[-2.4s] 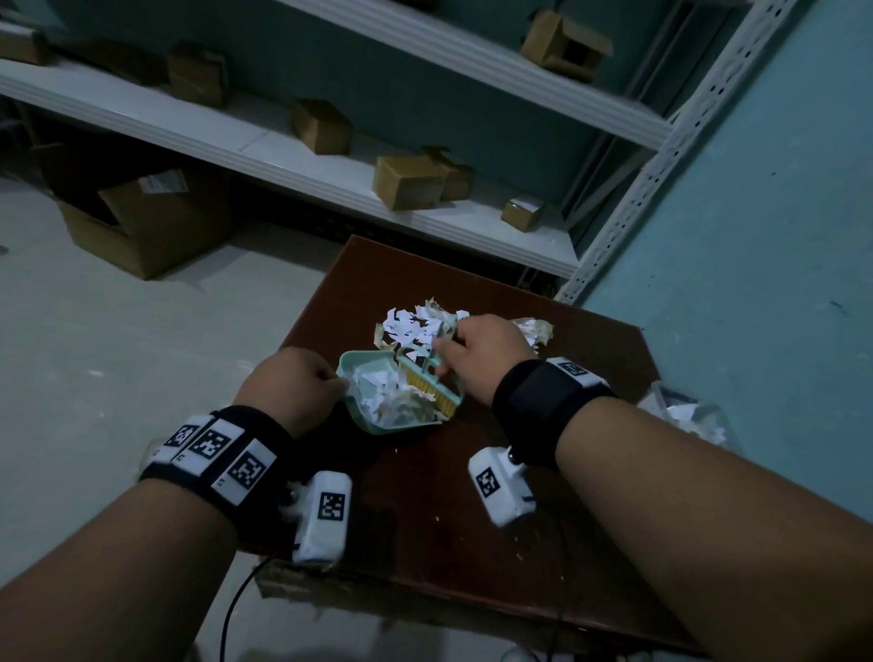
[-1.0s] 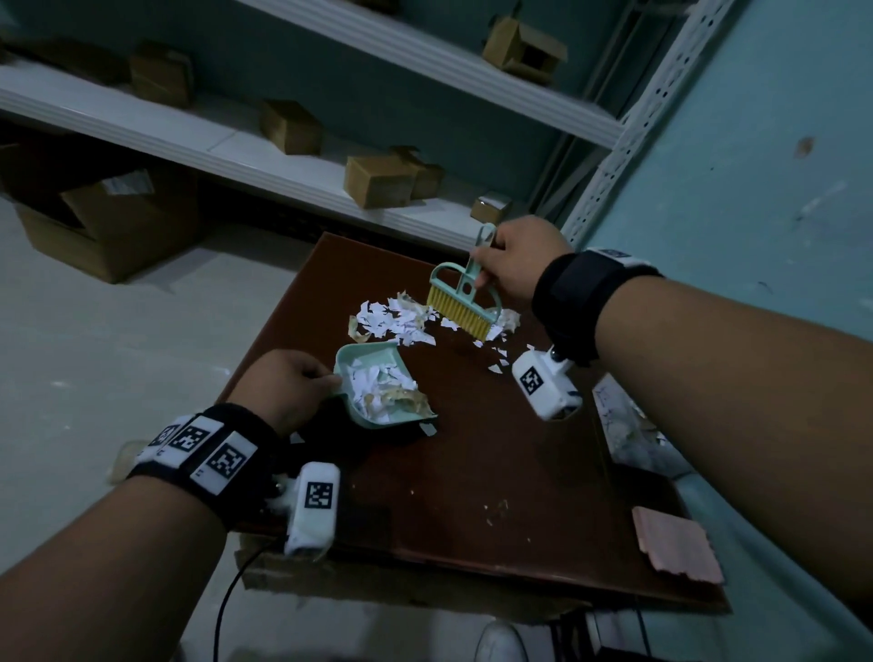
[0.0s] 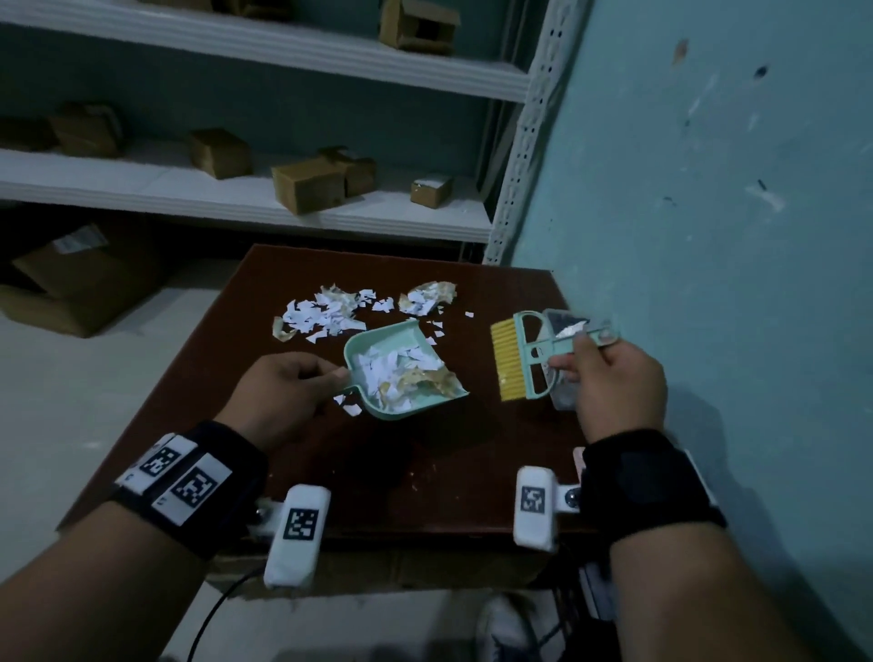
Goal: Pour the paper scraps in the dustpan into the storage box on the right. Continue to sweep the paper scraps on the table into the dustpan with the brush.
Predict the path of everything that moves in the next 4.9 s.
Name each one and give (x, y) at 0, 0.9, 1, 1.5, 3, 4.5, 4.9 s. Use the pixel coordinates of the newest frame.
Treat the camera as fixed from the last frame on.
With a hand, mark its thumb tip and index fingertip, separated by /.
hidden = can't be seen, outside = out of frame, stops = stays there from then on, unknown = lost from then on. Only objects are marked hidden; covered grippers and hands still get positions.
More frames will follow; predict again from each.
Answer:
mint green dustpan: (398, 370) (571, 316) (570, 315) (566, 310) (220, 379) (172, 386) (195, 388)
green hand brush with yellow bristles: (529, 355) (664, 295) (657, 287) (625, 327) (396, 335) (307, 362) (306, 350)
white and tan paper scraps: (406, 377) (551, 341) (552, 343) (320, 311) stops
left hand: (348, 366)/(347, 385) (555, 283)/(545, 293) (559, 284)/(549, 292) (550, 279)/(540, 291) (155, 389)/(155, 414) (113, 392)/(116, 411) (134, 394)/(135, 415)
right hand: (580, 325)/(553, 352) (720, 285)/(684, 309) (720, 284)/(682, 301) (668, 308)/(645, 334) (458, 326)/(450, 329) (362, 328)/(354, 347) (354, 313)/(342, 335)

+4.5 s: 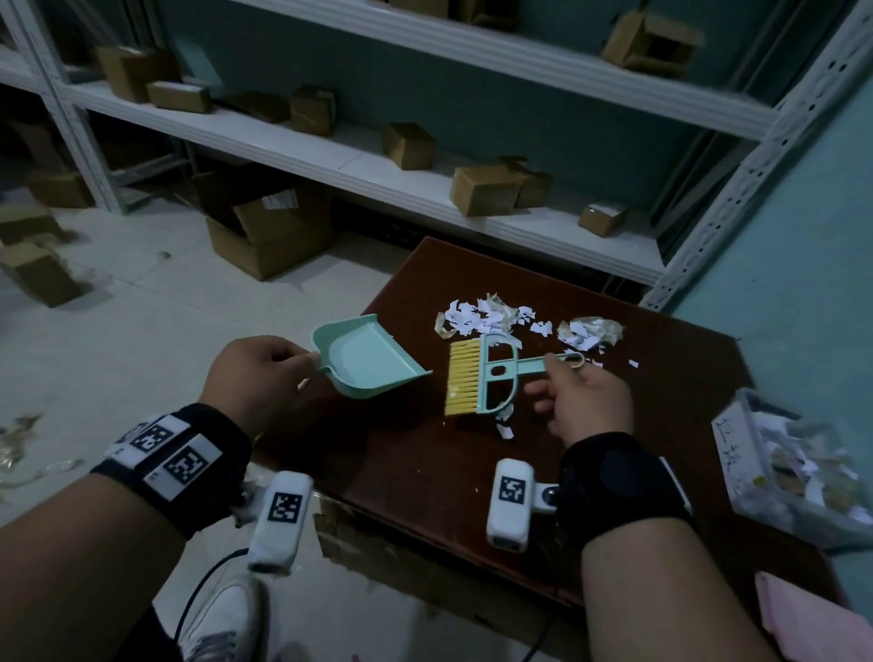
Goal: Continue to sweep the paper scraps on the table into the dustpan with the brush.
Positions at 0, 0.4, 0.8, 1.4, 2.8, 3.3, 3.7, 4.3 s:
mint green dustpan: (364, 358) (381, 366) (409, 358) (445, 346) (443, 338) (449, 345) (451, 349) (444, 351)
green hand brush with yellow bristles: (484, 373) (488, 360) (492, 364) (607, 318) (542, 338) (651, 335) (595, 343) (586, 361)
white and tan paper scraps: (482, 317) (482, 317) (482, 317) (482, 317) (505, 334) (492, 342) stops
left hand: (320, 349)/(318, 367) (334, 356)/(331, 375) (371, 349)/(367, 367) (411, 335)/(402, 355) (411, 324)/(403, 344) (416, 332)/(408, 353) (417, 334)/(411, 354) (409, 335)/(402, 353)
right hand: (550, 356)/(537, 373) (549, 338)/(529, 357) (550, 336)/(534, 360) (652, 287)/(650, 318) (553, 325)/(565, 342) (661, 313)/(676, 330) (606, 335)/(620, 353) (618, 330)/(620, 360)

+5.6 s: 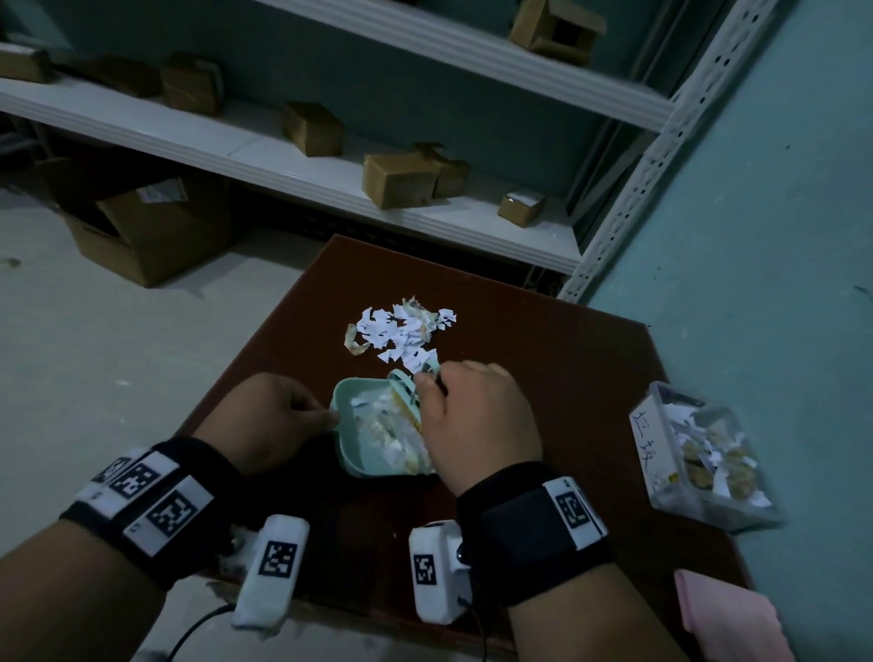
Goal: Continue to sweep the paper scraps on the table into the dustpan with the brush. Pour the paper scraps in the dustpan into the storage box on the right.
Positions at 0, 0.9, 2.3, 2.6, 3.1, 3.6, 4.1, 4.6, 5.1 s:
mint green dustpan: (375, 427) (360, 463) (694, 418) (707, 408) (702, 395) (713, 387) (663, 377) (472, 430) (462, 472)
green hand brush with yellow bristles: (408, 394) (468, 463) (864, 439) (872, 430) (845, 414) (826, 449) (812, 407) (641, 404) (645, 434)
white and tan paper scraps: (391, 431) (375, 463) (610, 389) (631, 398) (403, 337) stops
left hand: (342, 410)/(327, 430) (321, 438)/(298, 454) (668, 380)/(640, 389) (708, 369)/(679, 364) (719, 361)/(688, 350) (715, 343)/(692, 339) (642, 342)/(611, 350) (418, 417)/(404, 438) (414, 460)/(396, 476)
right hand: (422, 367)/(436, 404) (474, 404)/(497, 428) outside outside outside outside outside (743, 387)/(723, 405) (719, 401)/(701, 430)

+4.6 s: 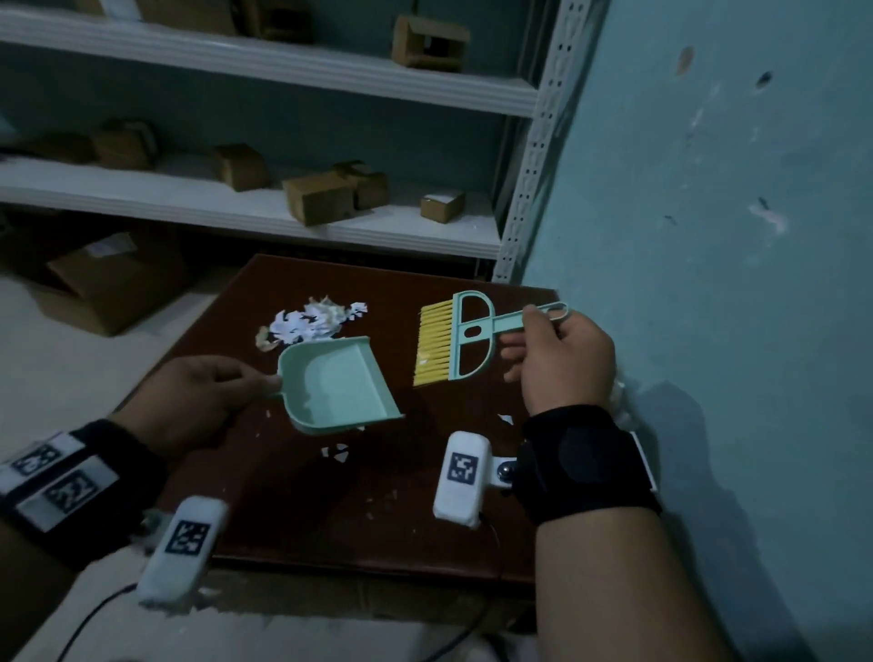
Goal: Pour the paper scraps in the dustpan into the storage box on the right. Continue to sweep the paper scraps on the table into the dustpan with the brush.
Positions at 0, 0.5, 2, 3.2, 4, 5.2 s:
mint green dustpan: (336, 386) (328, 422) (186, 382) (186, 367) (169, 376) (181, 431)
green hand brush with yellow bristles: (458, 336) (480, 365) (340, 335) (298, 329) (267, 304) (349, 385)
white and tan paper scraps: (311, 321) (311, 321) (311, 321) (290, 354) (309, 397) (290, 421)
left hand: (279, 379)/(270, 399) (276, 414)/(271, 434) (137, 375)/(129, 402) (144, 357)/(141, 381) (119, 366)/(108, 393) (138, 410)/(122, 432)
right hand: (535, 307)/(520, 324) (526, 323)/(522, 352) (371, 309)/(370, 328) (316, 324)/(324, 327) (278, 305)/(283, 304) (348, 335)/(364, 357)

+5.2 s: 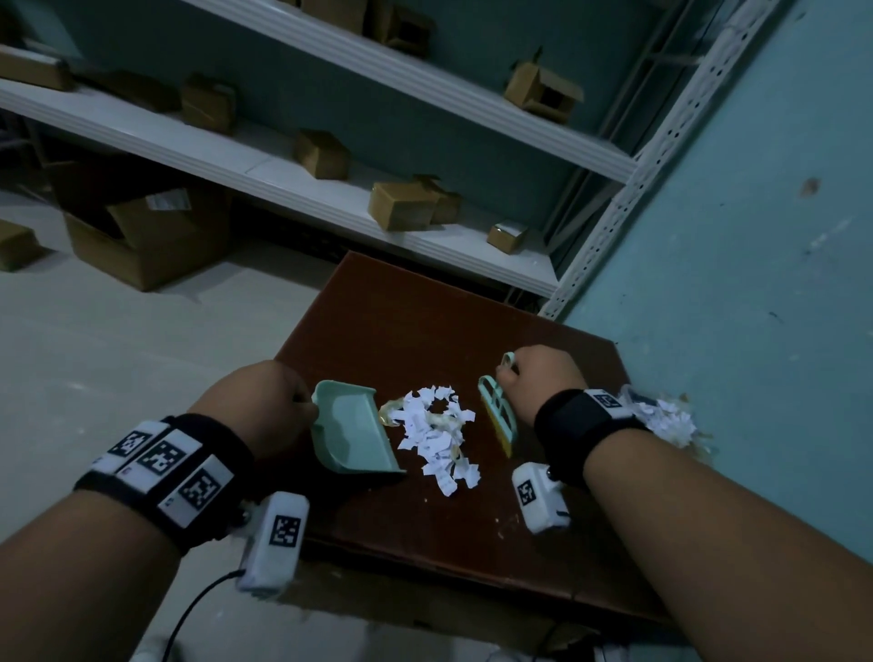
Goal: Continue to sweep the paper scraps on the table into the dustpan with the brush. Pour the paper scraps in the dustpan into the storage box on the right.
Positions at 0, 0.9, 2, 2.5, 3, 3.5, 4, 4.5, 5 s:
mint green dustpan: (351, 429) (404, 413) (408, 439) (444, 421) (540, 398) (648, 382) (660, 398) (672, 395) (667, 388)
green hand brush with yellow bristles: (496, 411) (450, 393) (448, 434) (540, 422) (713, 390) (738, 430) (783, 422) (746, 414) (777, 415)
white and tan paper scraps: (435, 434) (421, 421) (422, 440) (463, 422) (601, 404) (785, 408) (849, 441) outside outside
left hand: (312, 402)/(301, 421) (371, 399)/(361, 418) (372, 418)/(363, 434) (402, 410)/(401, 427) (491, 384)/(495, 400) (620, 355)/(610, 367) (647, 363)/(630, 370) (672, 367)/(655, 368) (661, 353)/(651, 357)
right hand: (501, 364)/(517, 388) (465, 348)/(477, 375) (459, 384)/(475, 412) (602, 393)/(588, 413) (801, 390)/(760, 412) (778, 432)/(773, 463) (832, 424)/(810, 449) (805, 417)/(772, 437) (825, 421)/(796, 444)

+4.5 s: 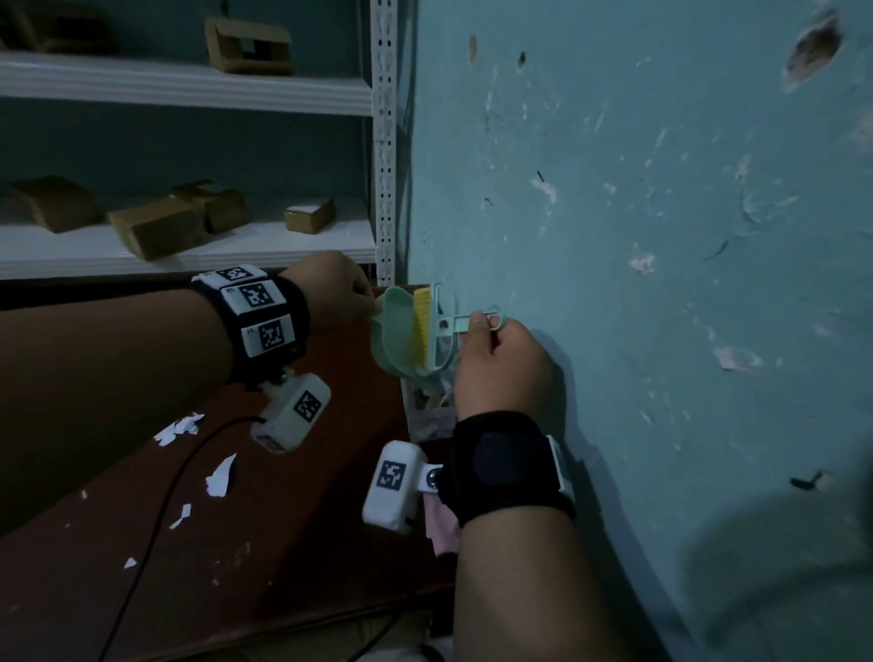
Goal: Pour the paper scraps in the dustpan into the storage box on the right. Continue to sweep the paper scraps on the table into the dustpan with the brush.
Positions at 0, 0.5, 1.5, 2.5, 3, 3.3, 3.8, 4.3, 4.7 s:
mint green dustpan: (397, 332) (377, 328) (383, 347) (206, 374) (116, 428) (60, 462) outside outside outside
green hand brush with yellow bristles: (435, 328) (459, 316) (459, 294) (365, 320) (180, 387) (160, 375) outside (88, 417) (54, 472)
white and tan paper scraps: (432, 396) (432, 396) (432, 396) (432, 396) (432, 396) (432, 396) outside outside outside
left hand: (381, 302)/(367, 310) (354, 292)/(339, 302) (349, 315)/(342, 325) (126, 366)/(130, 384) unknown
right hand: (488, 306)/(474, 340) (502, 303)/(492, 339) (513, 304)/(491, 324) (445, 313)/(419, 327) (220, 348)/(221, 375) (166, 370)/(191, 375) (13, 432)/(46, 456) (84, 372)/(125, 401) (41, 407)/(73, 437)

